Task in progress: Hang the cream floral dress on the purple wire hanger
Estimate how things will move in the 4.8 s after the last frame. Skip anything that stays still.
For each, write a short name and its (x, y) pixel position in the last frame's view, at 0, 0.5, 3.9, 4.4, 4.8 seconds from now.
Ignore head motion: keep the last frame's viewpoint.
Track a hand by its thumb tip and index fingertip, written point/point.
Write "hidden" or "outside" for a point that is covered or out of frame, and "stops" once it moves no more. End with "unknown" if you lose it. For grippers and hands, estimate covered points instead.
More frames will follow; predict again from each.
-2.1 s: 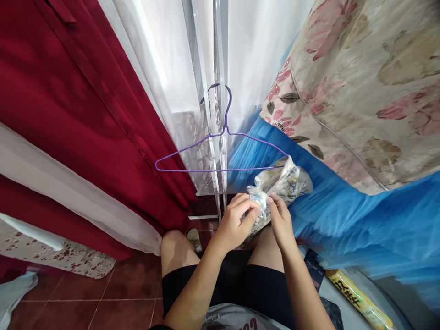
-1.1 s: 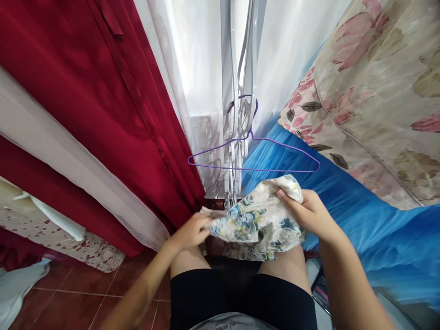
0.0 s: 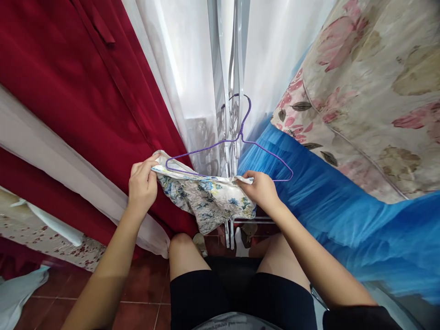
cream dress with blue floral print: (206, 197) (219, 208) (214, 220) (214, 203) (219, 198)
left hand: (154, 171)/(163, 165) (205, 154)/(206, 149) unknown
right hand: (237, 179)/(242, 183) (254, 191)/(253, 185) (239, 231)/(240, 239) (230, 226)/(233, 239) (230, 207)/(229, 218)

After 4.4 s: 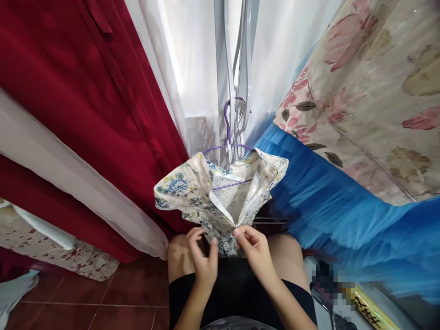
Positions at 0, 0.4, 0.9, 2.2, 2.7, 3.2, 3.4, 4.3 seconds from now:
cream dress with blue floral print: (217, 204) (222, 198) (224, 195) (241, 200) (256, 233) (280, 229) (275, 210) (228, 191)
left hand: (212, 236)/(202, 228) (234, 231)/(232, 236) (232, 223)/(228, 225) (193, 192)/(194, 196) (267, 218)/(267, 203) (245, 231)/(234, 234) (233, 221)/(224, 226) (167, 161)/(170, 159)
right hand: (235, 229)/(237, 241) (235, 209)/(234, 220) (235, 169)/(236, 183) (244, 211)/(253, 220) (255, 228)/(251, 227) unknown

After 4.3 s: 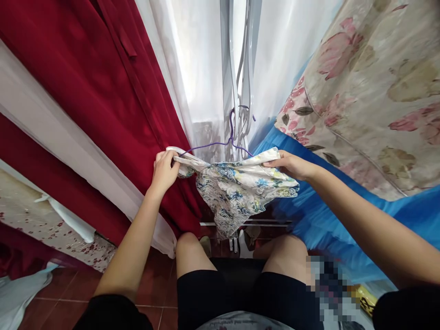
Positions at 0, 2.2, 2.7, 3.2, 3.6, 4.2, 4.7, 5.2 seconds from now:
cream dress with blue floral print: (234, 188) (246, 214) (238, 207) (237, 205) (261, 192) (246, 191) (257, 197) (247, 190)
purple wire hanger: (228, 147) hidden (252, 150) stops
right hand: (264, 167)/(259, 165) (326, 166)/(319, 174) (250, 225)/(247, 235) (244, 218)/(243, 227) (250, 226)/(250, 237) (269, 155)/(264, 166) (260, 168)/(259, 178) (252, 202)/(254, 212)

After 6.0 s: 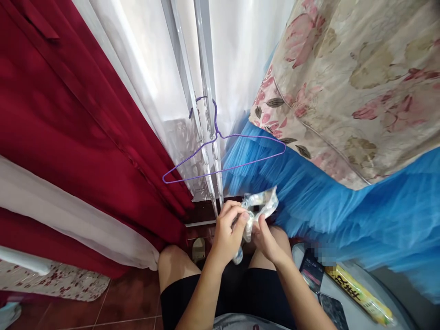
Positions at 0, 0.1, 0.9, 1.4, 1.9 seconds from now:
cream dress with blue floral print: (256, 211) (235, 244) (206, 216) (205, 204) (196, 207)
left hand: (245, 213)/(249, 216) (238, 214)/(241, 213) (167, 202)/(166, 200) (167, 182)/(167, 182) (176, 178)/(173, 182)
right hand: (254, 216)/(237, 226) (241, 233)/(233, 241) (238, 188)/(229, 173) (227, 174)/(229, 174) (228, 189)/(223, 183)

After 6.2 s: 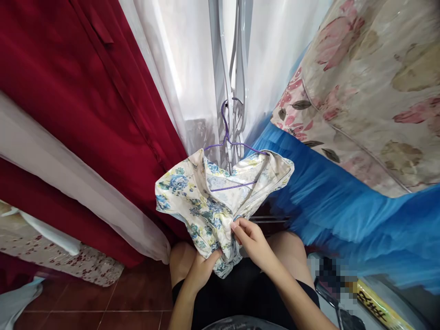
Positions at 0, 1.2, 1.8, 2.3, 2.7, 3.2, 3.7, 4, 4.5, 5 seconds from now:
cream dress with blue floral print: (217, 211) (228, 191) (233, 205) (228, 191) (240, 190) (258, 216) (295, 248) (282, 207) (252, 206) (233, 190)
right hand: (231, 223)/(235, 237) (232, 204)/(231, 211) (240, 173)/(236, 181) (235, 197)/(235, 205) (248, 208)/(247, 217) (242, 225)/(239, 221) (311, 224)/(324, 235) (288, 156)/(290, 159) (265, 168)/(263, 167) (266, 167)/(262, 166)

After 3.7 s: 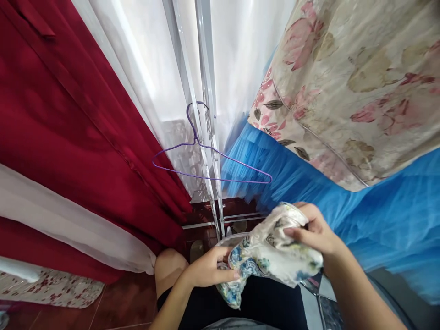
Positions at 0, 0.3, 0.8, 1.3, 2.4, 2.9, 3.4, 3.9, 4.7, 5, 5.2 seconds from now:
cream dress with blue floral print: (268, 252) (254, 211) (227, 211) (208, 196) (190, 236) (168, 272) (215, 215) (219, 220) (213, 205) (223, 198) (224, 195)
purple wire hanger: (203, 155) (203, 155) (203, 155) (203, 155) (125, 192) (174, 209) (199, 180) (216, 161) (216, 154) stops
left hand: (241, 278)/(241, 266) (216, 232)/(213, 230) (181, 236)/(180, 236) (145, 158)/(154, 155) (137, 167)/(142, 186) (236, 171)/(242, 190) unknown
right hand: (279, 228)/(293, 237) (260, 158)/(262, 161) (236, 172)/(236, 171) (237, 172)/(235, 170) (215, 271)/(198, 250) (252, 217)/(246, 229) (286, 169)/(279, 173) (284, 170)/(282, 166) (229, 228)/(231, 239) (235, 237)/(235, 251) (239, 238)/(238, 251)

